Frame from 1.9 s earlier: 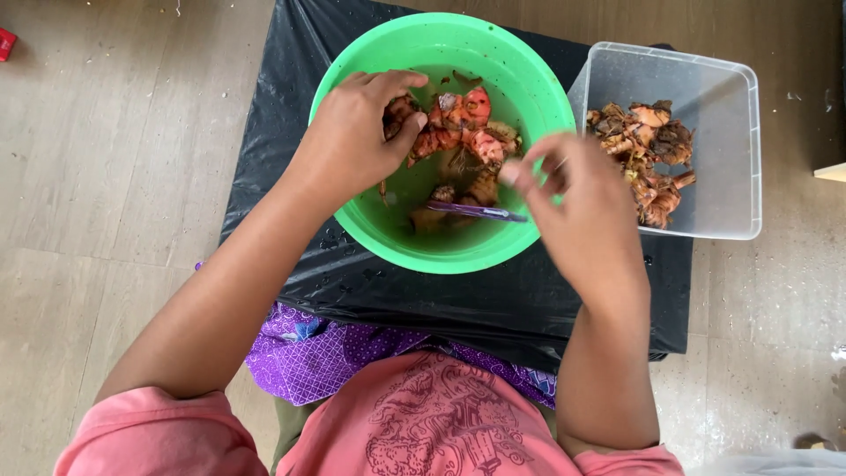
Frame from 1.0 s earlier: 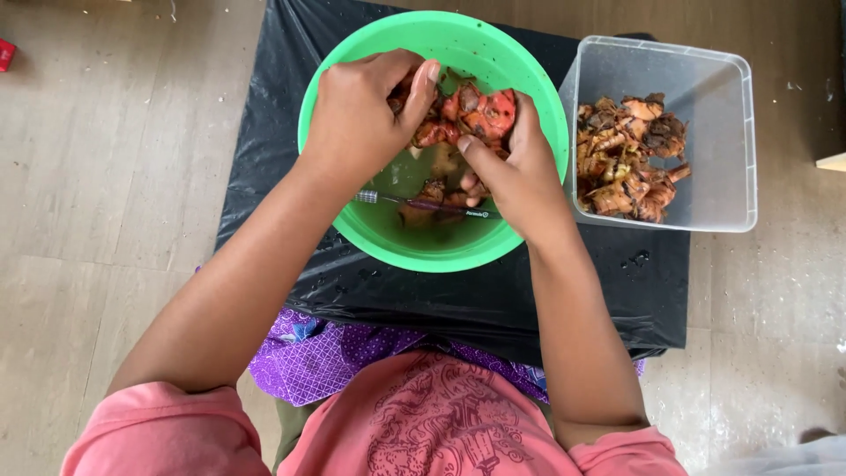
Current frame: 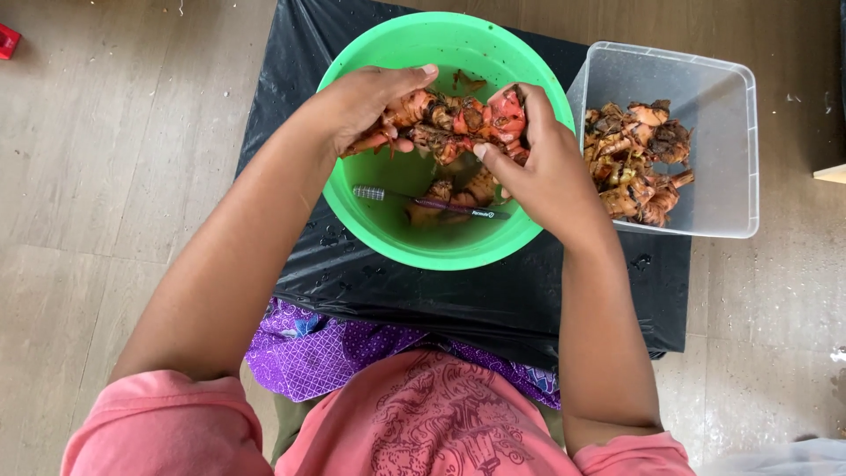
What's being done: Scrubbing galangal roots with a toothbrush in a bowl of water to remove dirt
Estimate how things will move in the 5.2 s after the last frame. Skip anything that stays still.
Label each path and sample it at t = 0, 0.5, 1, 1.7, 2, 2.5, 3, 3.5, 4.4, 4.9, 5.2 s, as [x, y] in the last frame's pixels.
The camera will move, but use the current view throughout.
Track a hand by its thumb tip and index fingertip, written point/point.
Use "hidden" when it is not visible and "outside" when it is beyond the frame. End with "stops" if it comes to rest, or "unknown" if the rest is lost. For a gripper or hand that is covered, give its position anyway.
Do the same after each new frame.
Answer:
purple toothbrush: [428, 202] [428, 202] [430, 199] [492, 167] [462, 154] [476, 157] [493, 146] [494, 156] [500, 139] [480, 97] [490, 85]
small knobby galangal piece: [400, 116] [406, 124] [417, 152] [401, 108] [418, 122] [436, 137] [461, 114] [457, 108] [434, 101] [446, 118] [444, 122]
large red-tipped galangal root: [478, 124] [492, 119] stops
left hand: [429, 72]/[429, 99] [422, 102]/[423, 125] [426, 170]/[432, 149] [385, 92]/[415, 67] [375, 55]/[448, 85] [412, 84]/[460, 102] [433, 94]/[453, 64] [424, 78]/[445, 49] [407, 71]/[422, 55] [429, 105]/[422, 81] [420, 107]/[420, 86]
right hand: [487, 154]/[508, 88] [511, 141]/[526, 86] [457, 220]/[457, 202] [551, 215]/[527, 174] [500, 201]/[491, 170] [527, 214]/[508, 165] [514, 219]/[508, 174] [515, 218]/[507, 179] [514, 201]/[499, 173] [456, 146]/[462, 135] [471, 134]/[471, 138]

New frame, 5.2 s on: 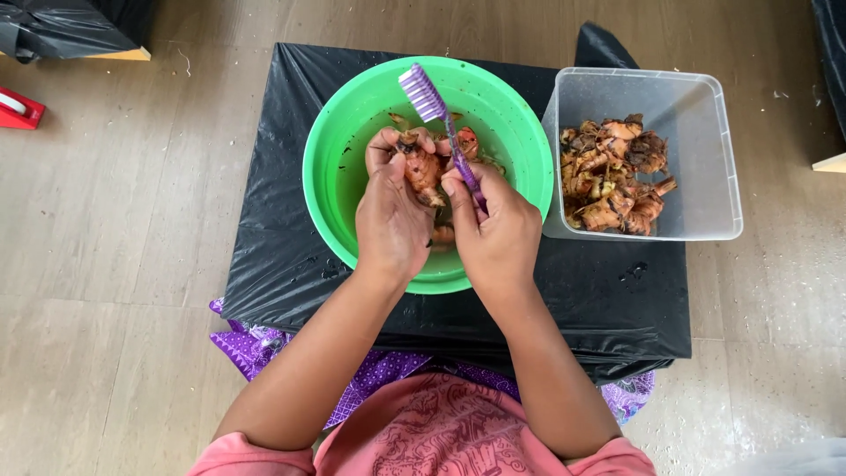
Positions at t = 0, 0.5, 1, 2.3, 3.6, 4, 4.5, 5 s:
purple toothbrush: [453, 139] [457, 151] [447, 159] [490, 171] [479, 185] [473, 205] [464, 207] [462, 198]
small knobby galangal piece: [422, 168] [384, 160] [392, 176] [421, 172] [421, 185] [409, 172] [419, 173] [424, 156]
left hand: [398, 157]/[397, 138] [357, 136]/[372, 115] [375, 199]/[369, 165] [411, 192]/[422, 141] [419, 200]/[426, 155] [411, 193]/[402, 130] [398, 147]/[422, 122] [391, 147]/[430, 162]
right hand: [447, 178]/[447, 181] [449, 191]/[445, 181] [460, 206]/[468, 179] [520, 219]/[515, 188] [513, 231]/[506, 204] [512, 259]/[496, 228] [500, 256]/[485, 222] [504, 233]/[487, 198]

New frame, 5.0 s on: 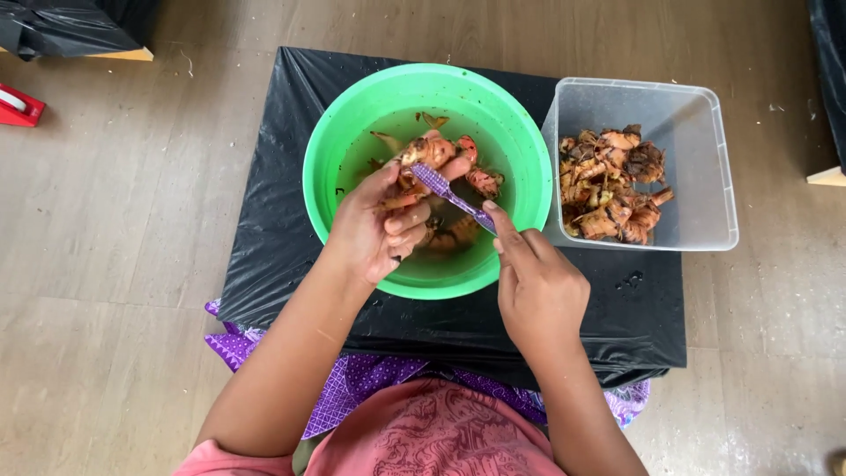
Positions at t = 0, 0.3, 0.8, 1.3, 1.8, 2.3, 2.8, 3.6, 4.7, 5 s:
purple toothbrush: [463, 204] [460, 205] [479, 199] [478, 198] [479, 203] [486, 190] [501, 181] [494, 192] [497, 190] [485, 209]
small knobby galangal piece: [426, 161] [425, 165] [447, 178] [445, 176] [432, 166] [429, 180] [438, 183] [438, 196] [433, 207] [438, 213]
left hand: [393, 152]/[432, 167] [395, 174]/[421, 189] [422, 197]/[432, 212] [423, 195]/[436, 210] [402, 179]/[423, 200] [408, 182]/[439, 142] [411, 188]/[441, 147] [425, 220]/[444, 176] [414, 191]/[433, 178] [432, 196]/[442, 176]
right hand: [505, 239]/[488, 204] [510, 234]/[494, 205] [543, 208]/[517, 187] [537, 207]/[517, 192] [537, 223]/[516, 203] [524, 246]/[514, 214] [535, 236]/[526, 203] [530, 245]/[515, 212] [535, 246]/[523, 212] [523, 255]/[507, 222]

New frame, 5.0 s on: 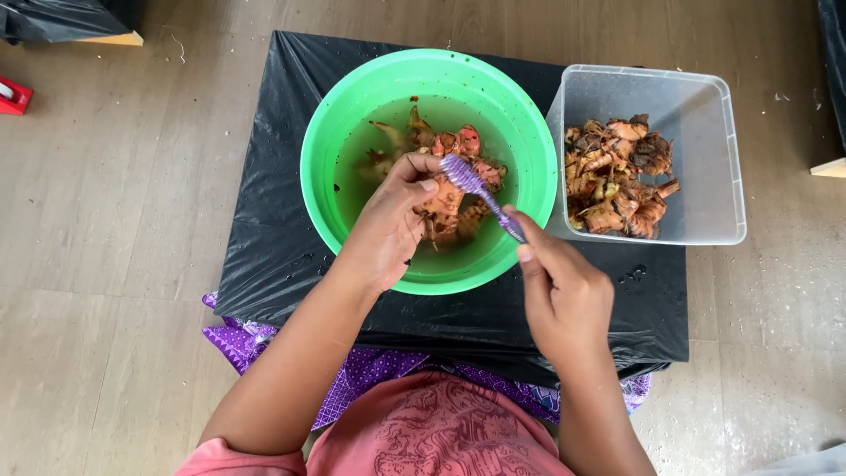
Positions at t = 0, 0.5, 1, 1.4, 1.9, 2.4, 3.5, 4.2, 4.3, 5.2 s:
purple toothbrush: [488, 200] [508, 194] [499, 198] [489, 204] [501, 192] [485, 163] [485, 138] [498, 125] [501, 122] [457, 161]
small knobby galangal piece: [440, 204] [409, 198] [417, 197] [423, 177] [406, 151] [440, 170] [425, 184] [415, 191] [415, 184] [392, 157]
left hand: [434, 187]/[444, 166] [415, 227]/[382, 202] [400, 206]/[397, 197] [447, 191]/[419, 143] [414, 141]/[429, 134] [411, 130]/[454, 159] [428, 167]/[444, 148] [421, 207]/[433, 155] [412, 190]/[429, 145] [357, 127]/[395, 160]
right hand: [526, 247]/[511, 214] [547, 238]/[533, 206] [537, 247]/[525, 217] [526, 251]/[515, 224] [534, 237]/[519, 212] [486, 207]/[483, 202] [483, 191]/[470, 220] [512, 190]/[506, 231] [510, 184]/[503, 227] [455, 201]/[463, 189]

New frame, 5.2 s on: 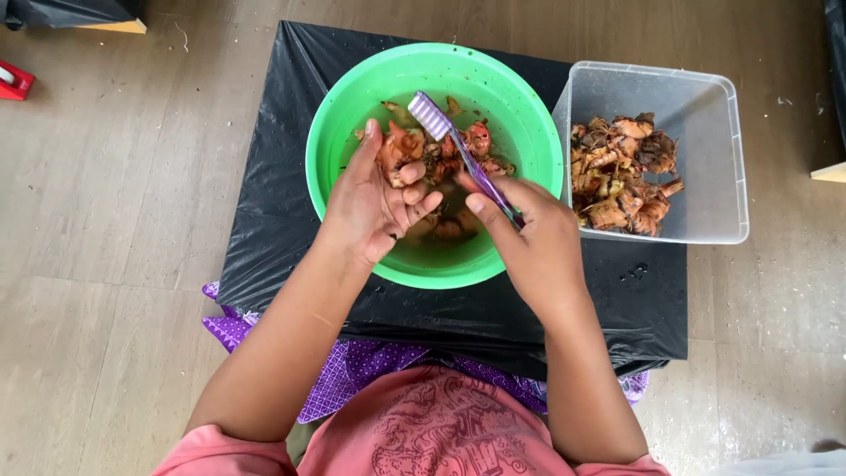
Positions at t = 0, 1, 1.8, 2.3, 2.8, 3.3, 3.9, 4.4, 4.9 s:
purple toothbrush: [467, 156] [499, 154] [476, 133] [511, 93] [537, 95] [518, 111] [514, 127] [499, 107] [472, 105]
small knobby galangal piece: [400, 151] [403, 143] [439, 175] [431, 172] [422, 184] [424, 181] [427, 184] [425, 182] [404, 167]
left hand: [366, 118]/[403, 153] [423, 150]/[415, 125] [463, 181]/[440, 160] [452, 177]/[438, 155] [443, 184]/[427, 156] [459, 183]/[452, 147] [440, 167]/[455, 162] [458, 186]/[445, 146] [435, 174]/[406, 140]
right hand: [464, 197]/[472, 185] [534, 201]/[519, 168] [480, 162]/[484, 164] [495, 150]/[485, 161] [517, 145]/[500, 129] [468, 174]/[475, 163] [470, 178]/[468, 174] [477, 160]/[474, 159] [459, 161]/[464, 135]

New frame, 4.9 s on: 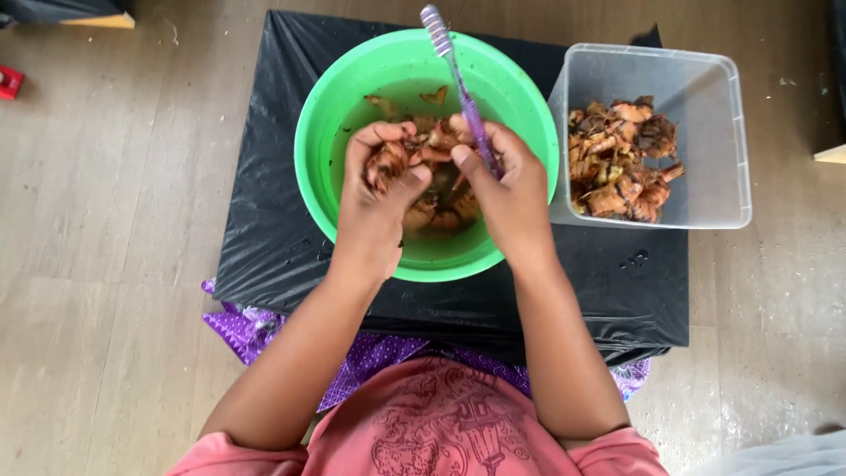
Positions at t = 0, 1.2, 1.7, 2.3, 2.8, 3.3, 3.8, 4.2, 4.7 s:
purple toothbrush: [465, 97] [476, 104] [474, 105] [468, 113] [458, 139] [476, 152] [509, 162] [475, 199] [489, 164]
small knobby galangal piece: [397, 161] [420, 156] [434, 173] [428, 183] [397, 187] [402, 175] [433, 149] [432, 163] [439, 178]
left hand: [428, 168]/[397, 134] [404, 123]/[423, 126] [411, 143]/[439, 147] [404, 127]/[431, 149] [409, 217]/[392, 182] [404, 195]/[393, 181] [424, 151]/[436, 126] [417, 137]/[444, 133] [419, 147]/[449, 149]
right hand: [453, 154]/[458, 128] [439, 166]/[460, 154] [451, 166]/[466, 149] [457, 175]/[469, 179] [490, 187]/[481, 151] [498, 191]/[499, 166] [547, 205]/[530, 179] [514, 220]/[500, 207] [533, 191]/[522, 173]

